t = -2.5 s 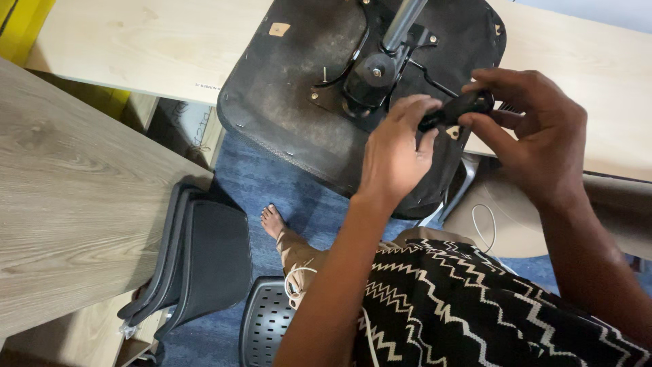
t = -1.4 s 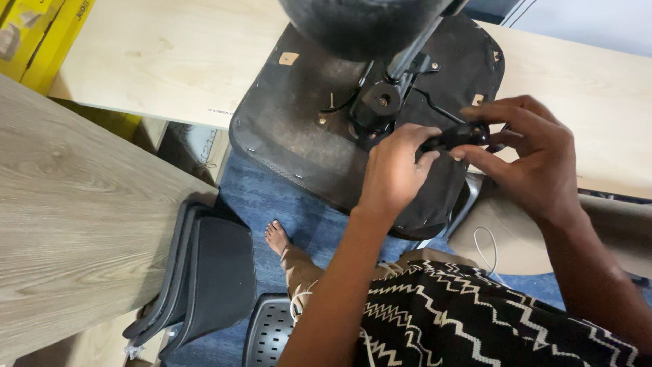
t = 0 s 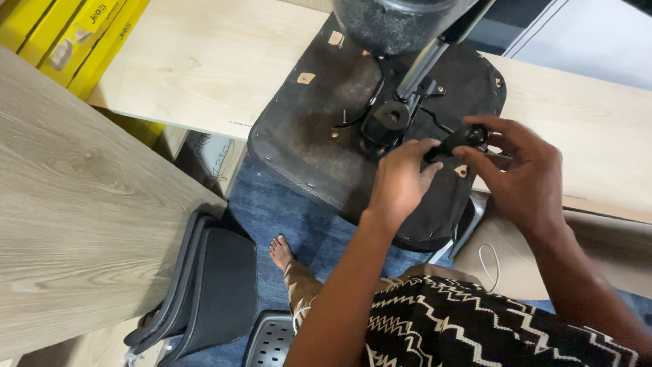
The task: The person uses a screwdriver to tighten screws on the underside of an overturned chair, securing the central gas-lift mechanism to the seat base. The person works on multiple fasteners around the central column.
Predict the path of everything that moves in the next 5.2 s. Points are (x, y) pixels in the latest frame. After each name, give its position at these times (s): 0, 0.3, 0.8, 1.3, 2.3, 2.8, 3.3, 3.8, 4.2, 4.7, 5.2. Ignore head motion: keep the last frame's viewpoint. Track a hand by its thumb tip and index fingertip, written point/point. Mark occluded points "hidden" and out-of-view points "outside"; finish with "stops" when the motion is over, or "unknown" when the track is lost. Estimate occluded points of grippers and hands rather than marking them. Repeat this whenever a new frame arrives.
left hand: (438, 166)/(435, 142) (437, 163)/(440, 138) (442, 163)/(440, 142) (436, 165)/(435, 141) (435, 167)/(420, 149) (443, 165)/(439, 141) (441, 166)/(440, 142) (442, 169)/(439, 142) (441, 170)/(429, 147) (443, 170)/(434, 151) (441, 170)/(436, 148)
right hand: (461, 154)/(469, 122) (476, 146)/(479, 111) (466, 151)/(463, 117) (469, 156)/(468, 122) (451, 165)/(466, 124) (469, 152)/(485, 120) (476, 148)/(492, 116) (469, 153)/(484, 126) (469, 155)/(481, 128) (465, 158)/(475, 130) (465, 157)/(470, 128)

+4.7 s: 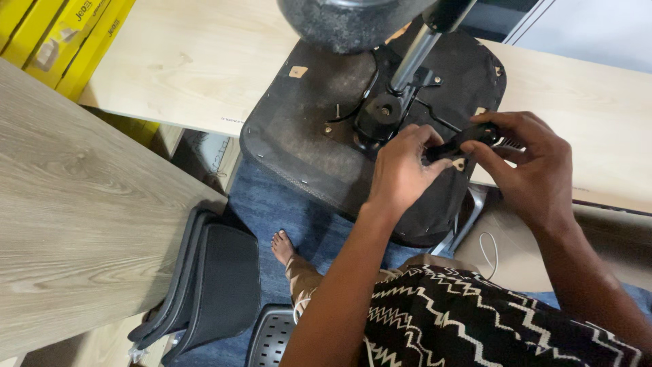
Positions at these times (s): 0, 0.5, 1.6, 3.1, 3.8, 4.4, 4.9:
black-handled screwdriver: (463, 141) (467, 143) (464, 138) (457, 133) (460, 129) stops
left hand: (446, 163)/(436, 143) (444, 163)/(439, 141) (443, 162)/(437, 138) (439, 152)/(437, 129) (439, 153)/(435, 132) (441, 153)/(444, 130) (438, 150)/(443, 123)
right hand: (469, 150)/(479, 121) (469, 149)/(474, 120) (472, 150)/(483, 120) (461, 149)/(472, 117) (467, 138)/(470, 105) (472, 137)/(482, 104) (473, 134)/(491, 100)

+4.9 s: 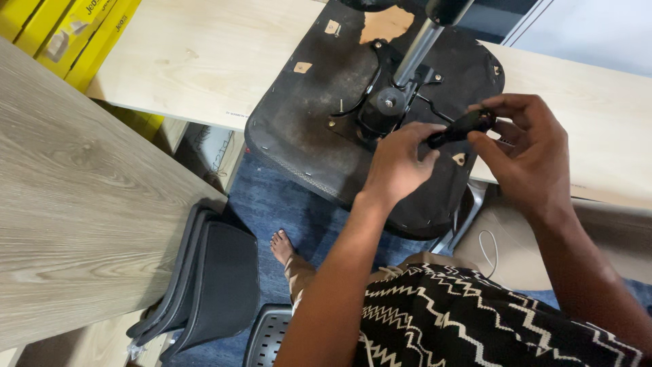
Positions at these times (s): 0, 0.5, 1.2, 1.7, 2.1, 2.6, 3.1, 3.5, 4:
right hand: (473, 136)/(491, 102) (462, 143)/(476, 111) (462, 149)/(469, 120) (466, 141)/(473, 110) (468, 144)/(471, 113) (473, 140)/(482, 115) (472, 142)/(481, 113) (479, 137)/(499, 102) (473, 140)/(483, 109)

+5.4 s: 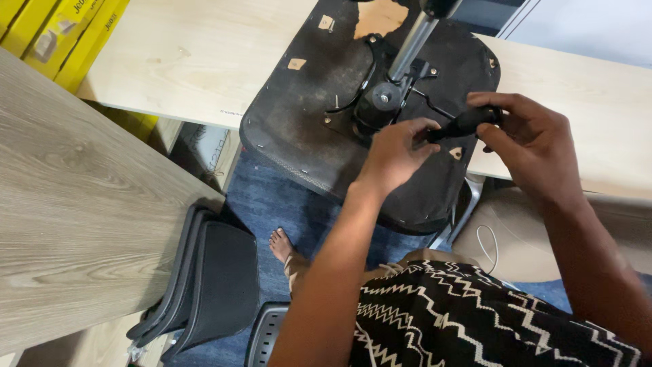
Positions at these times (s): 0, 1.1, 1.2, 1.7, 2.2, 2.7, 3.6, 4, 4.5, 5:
black-handled screwdriver: (464, 123) (462, 129) (459, 130) (473, 131) (463, 135) (458, 135) (455, 135) (456, 136) (459, 135) (463, 138)
silver screw: hidden (387, 147) (384, 148) (381, 157) (378, 163) stops
left hand: (438, 149)/(437, 127) (393, 148)/(386, 145) (387, 150)/(382, 147) (384, 160)/(370, 144) (358, 145)/(340, 131) (360, 149)/(331, 106) (384, 132)/(335, 98) (391, 120)/(345, 99) (385, 130)/(346, 99) (386, 133)/(347, 99)
right hand: (476, 128)/(473, 100) (501, 130)/(494, 104) (496, 129)/(491, 105) (509, 125)/(508, 105) (492, 125)/(495, 113) (492, 124)/(493, 114) (489, 126)/(490, 113) (488, 126)/(490, 115) (493, 125)/(494, 113) (498, 127)/(497, 117)

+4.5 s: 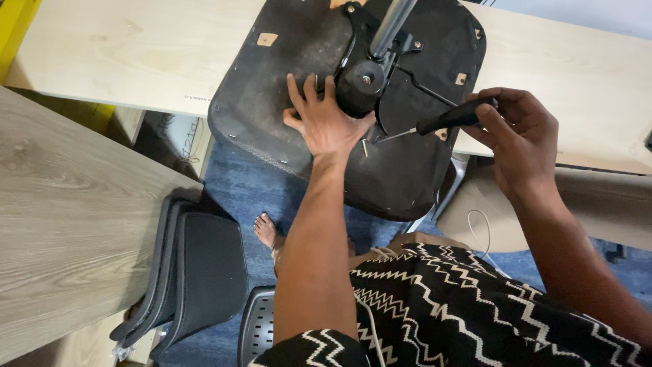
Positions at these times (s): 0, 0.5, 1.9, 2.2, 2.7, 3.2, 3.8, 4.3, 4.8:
black-handled screwdriver: (448, 119) (452, 122) (457, 132) (433, 125) (391, 126) (416, 118) (331, 62) (325, 58) (311, 52)
left hand: (371, 114)/(330, 80) (373, 117)/(331, 80) (371, 112)/(328, 77) (369, 111)/(328, 78) (372, 116)/(327, 78) (342, 112)/(310, 64) (292, 104)/(298, 85) (297, 94)/(305, 88) (298, 94)/(302, 84)
right hand: (484, 108)/(484, 95) (488, 110)/(487, 99) (482, 134)/(483, 121) (443, 133)/(448, 106) (380, 139)/(380, 110) (421, 122)/(419, 97) (333, 59)/(332, 27) (318, 52)/(318, 19) (311, 47)/(291, 5)

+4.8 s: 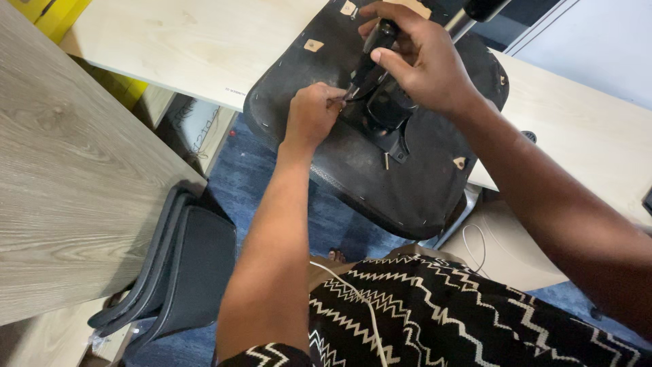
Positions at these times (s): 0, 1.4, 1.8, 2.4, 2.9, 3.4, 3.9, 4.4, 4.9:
black-handled screwdriver: (369, 61) (361, 60) (363, 66) (405, 78) (477, 101) (452, 129) (449, 132) (460, 132) (457, 129)
black office chair: (378, 109) (378, 109) (378, 109) (378, 109) (378, 109) (376, 102) (384, 97) (394, 93) (388, 99)
left hand: (341, 99)/(347, 90) (340, 102)/(338, 95) (336, 103)/(337, 99) (336, 110)/(326, 92) (334, 139)/(289, 115) (345, 149)/(286, 126) (333, 116)/(284, 88) (351, 97)/(306, 69) (352, 162)/(282, 130)
right hand: (378, 56)/(369, 14) (346, 63)/(345, 37) (360, 77)/(345, 45) (416, 65)/(424, 45) (458, 69)/(464, 71) (419, 114)/(430, 116) (414, 121)/(423, 124) (421, 116)/(429, 116) (421, 117)/(424, 94)

